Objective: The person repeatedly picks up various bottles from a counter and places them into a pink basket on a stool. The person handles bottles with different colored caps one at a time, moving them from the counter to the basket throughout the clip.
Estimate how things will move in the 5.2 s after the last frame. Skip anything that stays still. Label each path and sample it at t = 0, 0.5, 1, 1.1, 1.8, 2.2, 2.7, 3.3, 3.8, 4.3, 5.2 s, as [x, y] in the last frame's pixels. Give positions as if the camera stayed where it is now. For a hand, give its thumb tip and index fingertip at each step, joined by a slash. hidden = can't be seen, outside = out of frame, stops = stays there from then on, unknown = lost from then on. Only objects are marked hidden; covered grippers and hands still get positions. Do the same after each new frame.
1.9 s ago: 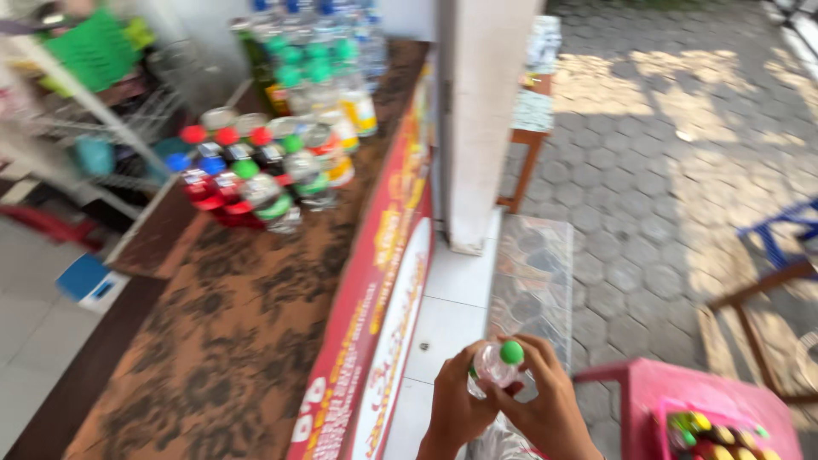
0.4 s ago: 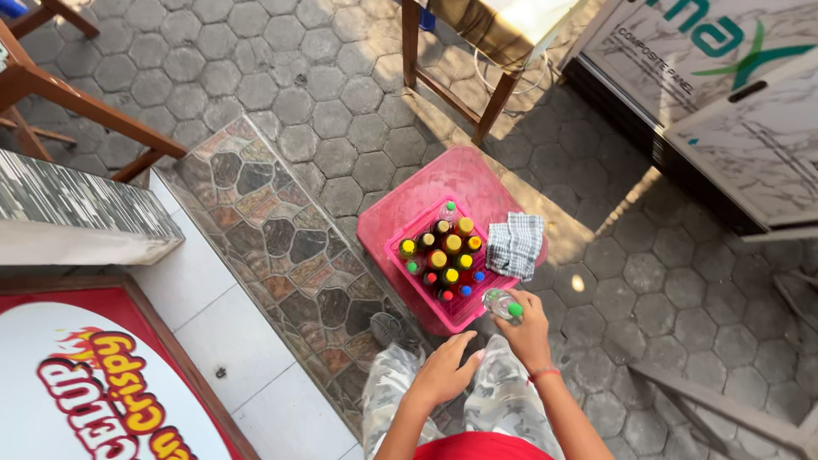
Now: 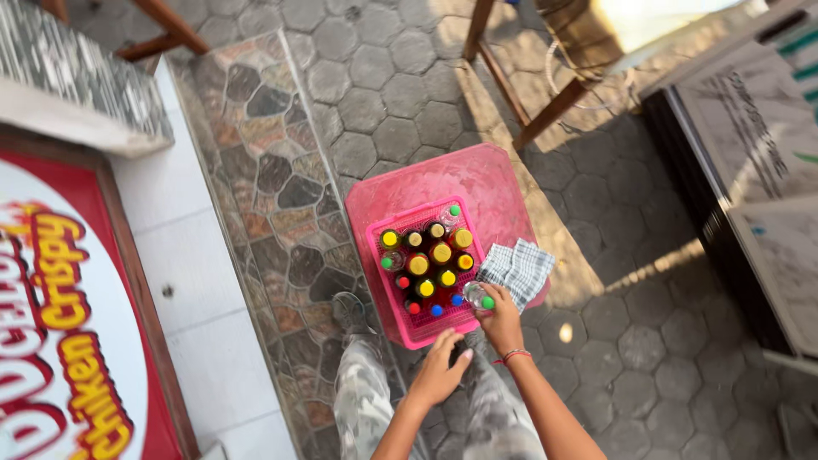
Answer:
clear bottle with green cap: [479, 296] [474, 264] [472, 278] stops
left hand: [467, 351]/[459, 333] [494, 302]/[474, 288] [497, 298]/[473, 283] [498, 298]/[475, 282] [488, 335]/[474, 320] [323, 427]/[315, 400] outside outside unknown
right hand: [474, 309]/[482, 283] [475, 275]/[473, 253] [485, 283]/[479, 258] [486, 280]/[485, 261] [502, 314]/[507, 300] [348, 387]/[337, 367] outside outside unknown

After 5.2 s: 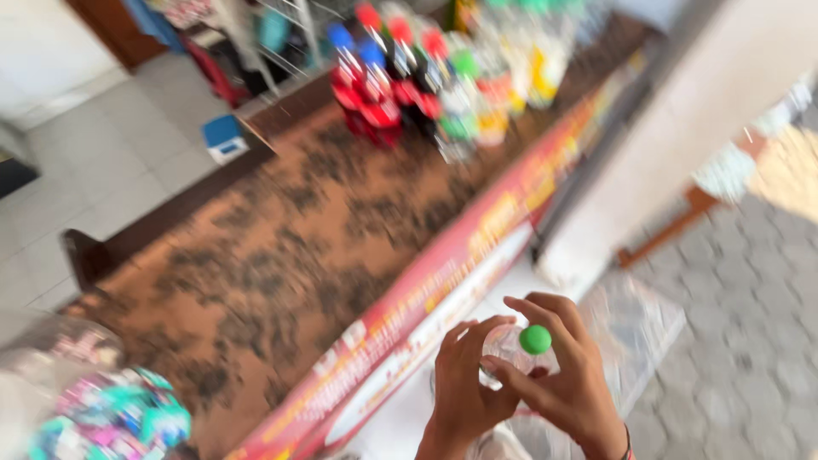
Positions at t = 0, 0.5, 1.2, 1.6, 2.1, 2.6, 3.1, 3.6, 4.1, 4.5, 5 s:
clear bottle with green cap: [514, 353] outside outside outside outside outside outside outside stops
left hand: [533, 371]/[503, 323] outside outside outside outside outside outside outside outside outside outside/[480, 443]
right hand: [494, 364]/[516, 306] outside outside outside outside outside outside outside outside outside [511, 459]/[520, 428]

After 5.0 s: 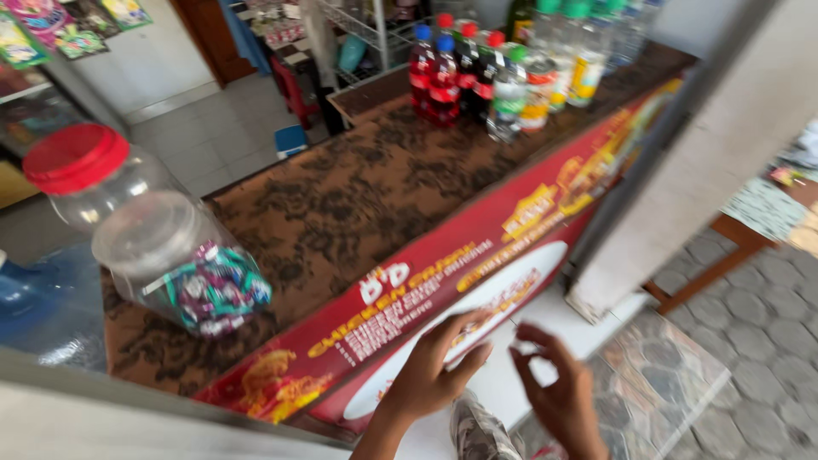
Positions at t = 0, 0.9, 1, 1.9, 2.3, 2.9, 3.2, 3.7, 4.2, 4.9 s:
red soda bottle with blue cap: [442, 83] [442, 83] [424, 94] [520, 286] outside outside outside outside outside outside
left hand: [487, 352]/[484, 319] [428, 165]/[425, 150] [428, 162]/[424, 147] [531, 313]/[518, 271] outside outside outside outside outside outside
right hand: [512, 355]/[521, 329] [424, 100]/[427, 67] [420, 95]/[424, 67] [512, 285]/[534, 255] outside outside outside outside outside outside

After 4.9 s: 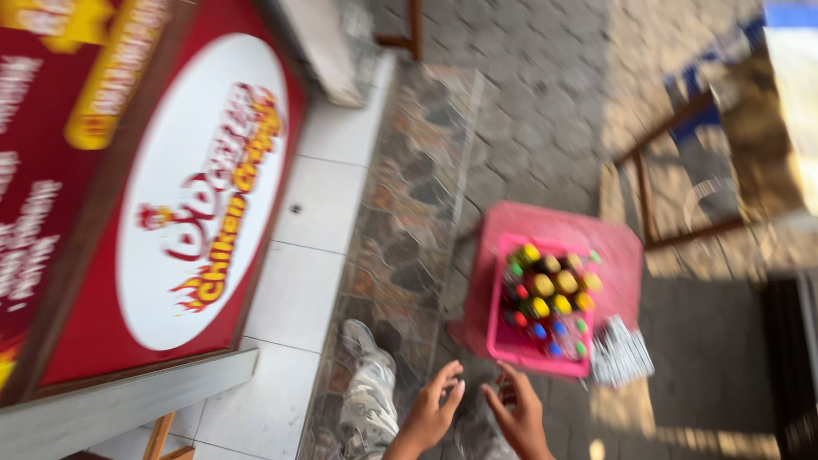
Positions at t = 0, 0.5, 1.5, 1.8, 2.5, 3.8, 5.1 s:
red soda bottle with blue cap: outside outside outside outside outside [272, 221] [545, 322]
left hand: [461, 387]/[455, 363] [309, 323]/[317, 327] outside outside outside [309, 257]/[293, 205] [523, 345]/[521, 321]
right hand: [484, 391]/[499, 364] [335, 307]/[339, 283] outside outside outside [262, 255]/[286, 196] [535, 325]/[548, 317]

